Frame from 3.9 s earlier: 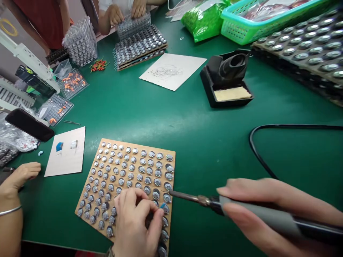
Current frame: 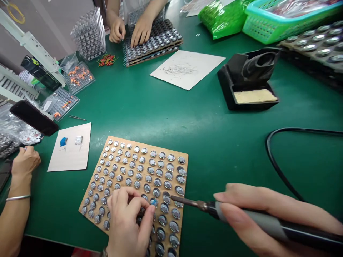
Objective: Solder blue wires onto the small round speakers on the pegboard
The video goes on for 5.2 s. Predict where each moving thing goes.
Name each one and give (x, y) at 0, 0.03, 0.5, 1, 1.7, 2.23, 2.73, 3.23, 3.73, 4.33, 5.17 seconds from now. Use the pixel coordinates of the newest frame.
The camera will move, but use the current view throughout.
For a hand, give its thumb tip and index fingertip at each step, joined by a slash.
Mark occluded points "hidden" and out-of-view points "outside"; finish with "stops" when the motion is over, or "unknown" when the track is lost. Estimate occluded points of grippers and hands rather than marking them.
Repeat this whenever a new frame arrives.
soldering iron with grey and black handle: hidden hidden (236, 211) (230, 214) (219, 220) (219, 226) (213, 220) (208, 214) (206, 214) (204, 218) (207, 220)
small bunch of blue wires: (153, 203) (153, 203) (158, 209) (153, 201) (153, 201) (153, 201) (147, 199) (146, 196) stops
left hand: (144, 204)/(149, 212) (144, 203)/(148, 211) (149, 208)/(154, 215) (142, 201)/(146, 206) (143, 200)/(146, 206) (143, 199)/(147, 205) (140, 198)/(143, 204) stops

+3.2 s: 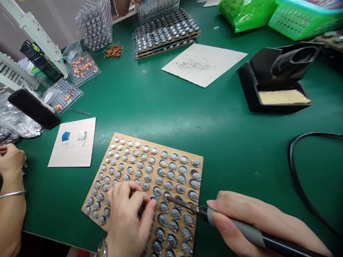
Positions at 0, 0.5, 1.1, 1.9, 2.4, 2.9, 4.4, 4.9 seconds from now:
soldering iron with grey and black handle: (239, 228) (235, 227) (234, 231) (235, 233) (260, 229) (221, 211) (200, 210) (206, 212)
small bunch of blue wires: (155, 198) (155, 197) (156, 196) (156, 196) (153, 198) (141, 196) stops
left hand: (145, 198)/(150, 205) (146, 198)/(150, 206) (146, 197)/(151, 206) (147, 197)/(150, 205) (146, 199)/(150, 206) (135, 195)/(137, 200) (135, 191)/(138, 195) (135, 192)/(138, 194)
right hand: (214, 211)/(211, 210) (212, 210)/(211, 211) (210, 214)/(205, 217) (209, 215)/(201, 213) (239, 212)/(226, 201) (194, 200)/(194, 198) (179, 197)/(180, 199) (184, 199)/(184, 199)

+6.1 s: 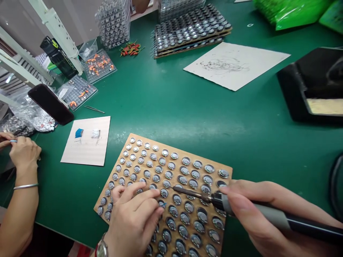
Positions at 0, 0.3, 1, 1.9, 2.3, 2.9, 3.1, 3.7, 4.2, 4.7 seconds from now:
soldering iron with grey and black handle: (257, 213) (244, 214) (219, 210) (208, 200) (204, 197) (199, 199) (197, 198) (196, 199) (194, 211) (207, 194)
small bunch of blue wires: (160, 205) (150, 197) (151, 196) (151, 196) (139, 192) (140, 189) (140, 188) (141, 189) (141, 189) (131, 188)
left hand: (158, 204)/(161, 210) (143, 196)/(147, 202) (143, 195)/(146, 201) (145, 195)/(146, 201) (134, 192)/(137, 198) (135, 188)/(137, 194) (134, 188)/(136, 194) (135, 188)/(136, 194) (134, 188)/(136, 193) (126, 188)/(129, 193)
right hand: (229, 194)/(224, 198) (217, 196)/(216, 201) (196, 197)/(197, 201) unknown

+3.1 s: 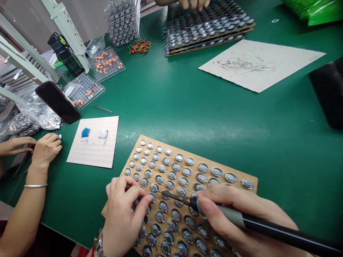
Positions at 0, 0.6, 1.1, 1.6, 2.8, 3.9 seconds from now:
soldering iron with grey and black handle: (224, 212) (223, 212) (222, 226) (240, 210) (208, 202) (212, 202)
small bunch of blue wires: (151, 193) (152, 194) (152, 195) (141, 192) (141, 191) (142, 194)
left hand: (145, 193)/(147, 200) (145, 193)/(146, 199) (144, 193)/(146, 199) (136, 192)/(139, 197) (136, 190)/(136, 196) (136, 193)/(141, 197)
right hand: (197, 196)/(200, 208) (196, 195)/(197, 206) (195, 211)/(194, 211) (210, 192)/(207, 193) (187, 186)/(189, 196) (187, 186)/(187, 195)

